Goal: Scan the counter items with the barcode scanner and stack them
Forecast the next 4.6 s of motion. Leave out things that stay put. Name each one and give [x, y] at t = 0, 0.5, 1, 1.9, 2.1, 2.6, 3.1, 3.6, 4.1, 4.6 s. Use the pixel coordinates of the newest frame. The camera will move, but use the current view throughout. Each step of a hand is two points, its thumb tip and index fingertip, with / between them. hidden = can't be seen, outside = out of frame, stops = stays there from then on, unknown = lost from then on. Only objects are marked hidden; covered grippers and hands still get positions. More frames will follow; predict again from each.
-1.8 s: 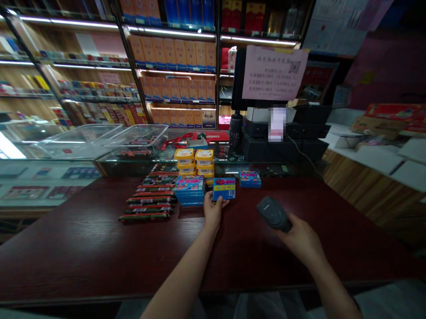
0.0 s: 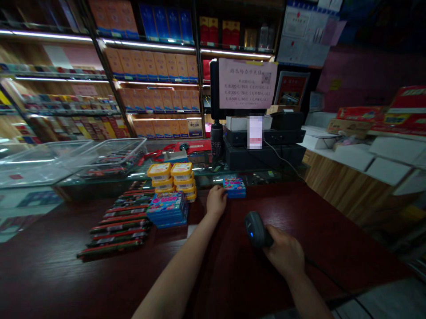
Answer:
flat blue and pink box: [166, 203] [166, 204] [169, 207] [207, 203] [207, 203] [210, 200] [233, 185] stops
left hand: [226, 194]/[229, 192] [184, 215]/[182, 200] [168, 222]/[173, 214] [201, 212]/[201, 210] [200, 211]/[201, 210] [210, 210]/[205, 209] [231, 191]/[234, 190] [228, 193]/[226, 189] [227, 191]/[229, 187] [202, 216]/[208, 206]
right hand: [267, 239]/[264, 233] [268, 241]/[266, 234] [265, 242]/[265, 236] [253, 250]/[256, 243] [254, 253]/[257, 248] [268, 239]/[267, 231] [273, 240]/[267, 231] [273, 240]/[270, 231] [272, 240]/[269, 230] [272, 242]/[271, 234]

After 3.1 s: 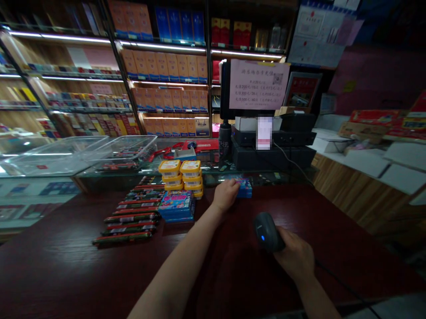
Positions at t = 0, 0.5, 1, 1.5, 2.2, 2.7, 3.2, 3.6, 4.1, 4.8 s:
black handheld barcode scanner: [267, 232] [269, 232] [268, 232] [268, 234] [267, 235] [259, 230] [260, 242] [265, 236] [263, 229] [264, 229]
flat blue and pink box: [176, 200] [176, 200] [176, 200] [176, 200] [182, 206] [209, 196] [208, 200] [208, 201] [224, 191] [239, 180]
left hand: [237, 190]/[240, 189] [234, 192]/[233, 187] [233, 190]/[235, 186] [209, 213]/[214, 203] [180, 218]/[187, 210] [205, 205]/[203, 204] [206, 208]/[204, 206] [208, 208]/[204, 207] [216, 200]/[217, 197] [238, 188]/[238, 182]
right hand: [278, 241]/[273, 232] [278, 240]/[275, 231] [278, 240]/[275, 231] [278, 243]/[276, 234] [274, 243]/[274, 235] [258, 245]/[257, 234] [253, 257]/[252, 247] [265, 252]/[264, 241] [274, 240]/[270, 230] [274, 239]/[270, 231]

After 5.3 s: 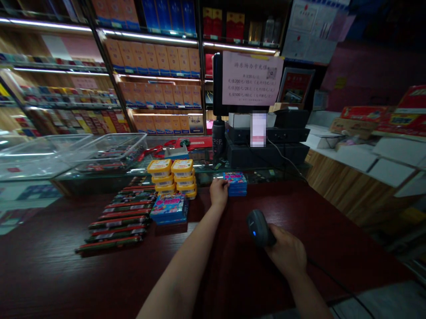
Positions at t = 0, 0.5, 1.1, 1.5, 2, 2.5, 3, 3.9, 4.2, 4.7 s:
flat blue and pink box: [168, 205] [168, 205] [168, 207] [176, 206] [193, 202] [194, 204] [198, 203] [235, 180] stops
left hand: [227, 185]/[229, 183] [211, 206]/[215, 200] [178, 218]/[170, 206] [174, 216]/[179, 204] [187, 212]/[185, 209] [189, 213]/[186, 212] [199, 213]/[191, 210] [234, 187]/[233, 180] [228, 184]/[228, 183] [216, 199]/[219, 197]
right hand: [269, 238]/[265, 231] [269, 240]/[267, 232] [268, 242]/[268, 234] [268, 242]/[267, 232] [258, 244]/[257, 231] [249, 251]/[247, 239] [264, 243]/[261, 232] [267, 240]/[264, 232] stops

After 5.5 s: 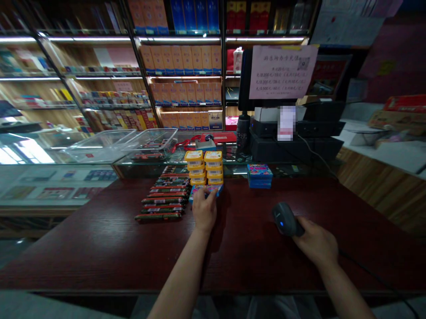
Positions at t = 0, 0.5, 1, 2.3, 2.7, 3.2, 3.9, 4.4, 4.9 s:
flat blue and pink box: [206, 191] [230, 188] [226, 186] [260, 168] stops
flat blue and pink box: hidden [201, 192] [201, 192] [201, 192] [201, 192] [201, 192] [203, 192] [222, 193] [225, 190]
left hand: [213, 196]/[217, 190] [222, 193]/[219, 195] [224, 196]/[219, 195] [265, 176]/[266, 177] [253, 174]/[253, 173] [251, 175]/[253, 171] [214, 204]/[210, 192] [219, 199]/[221, 196] [224, 198]/[219, 197]
right hand: [293, 227]/[293, 222] [286, 230]/[284, 220] [279, 233]/[278, 227] [294, 227]/[290, 221] [295, 227]/[291, 219] [295, 227]/[290, 219] [294, 229]/[293, 223] [292, 231]/[290, 223] [276, 234]/[274, 221]

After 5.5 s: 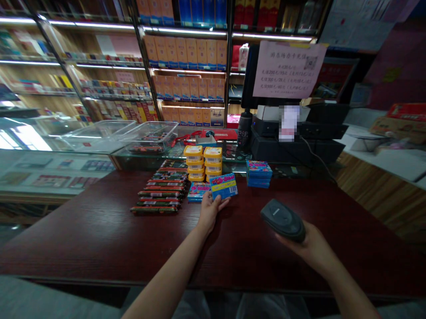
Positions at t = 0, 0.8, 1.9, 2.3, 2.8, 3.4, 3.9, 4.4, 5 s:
black handheld barcode scanner: [283, 220] [277, 217] [278, 218] [278, 218] [279, 220] [278, 220] [279, 218] [272, 225] [274, 215]
flat blue and pink box: [224, 186] [258, 166] stops
flat blue and pink box: [198, 190] [198, 190] [198, 190] [198, 190] [201, 188] [209, 185] [221, 183] stops
left hand: [222, 196]/[217, 193] [247, 172]/[248, 170] [253, 168]/[252, 168] [250, 171]/[251, 169] [217, 200]/[211, 187] [210, 188]/[209, 188] [216, 190]/[211, 192] [219, 194]/[214, 192] [219, 193]/[212, 189]
right hand: [278, 234]/[277, 223] [286, 227]/[283, 216] [286, 228]/[283, 218] [287, 228]/[283, 217] [286, 229]/[285, 220] [285, 230]/[284, 222] [282, 231]/[281, 220] [267, 239]/[267, 230] [280, 228]/[280, 219]

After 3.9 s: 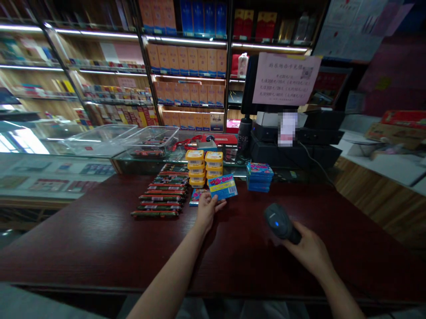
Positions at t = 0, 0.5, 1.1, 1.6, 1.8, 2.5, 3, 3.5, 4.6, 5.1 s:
black handheld barcode scanner: [280, 222] [274, 229] [275, 219] [273, 221] [274, 221] [274, 221] [276, 223] [277, 225] [271, 223] [267, 224]
flat blue and pink box: [222, 187] [222, 190] [221, 188] [238, 170] [260, 166] stops
flat blue and pink box: [199, 196] [199, 196] [199, 196] [199, 196] [199, 196] [199, 196] [199, 196] [204, 197] [215, 193] [214, 193]
left hand: [218, 194]/[213, 196] [220, 197]/[215, 195] [220, 196]/[213, 193] [234, 179]/[233, 177] [253, 171]/[256, 169] [254, 168]/[254, 169] [248, 183]/[251, 180] [216, 202]/[208, 195] [212, 197]/[207, 191] [214, 198]/[207, 192]
right hand: [283, 235]/[281, 224] [269, 242]/[268, 234] [281, 232]/[281, 223] [284, 232]/[281, 222] [284, 231]/[280, 222] [285, 232]/[279, 222] [287, 233]/[281, 223] [285, 234]/[283, 225] [269, 236]/[268, 227] [260, 244]/[258, 228]

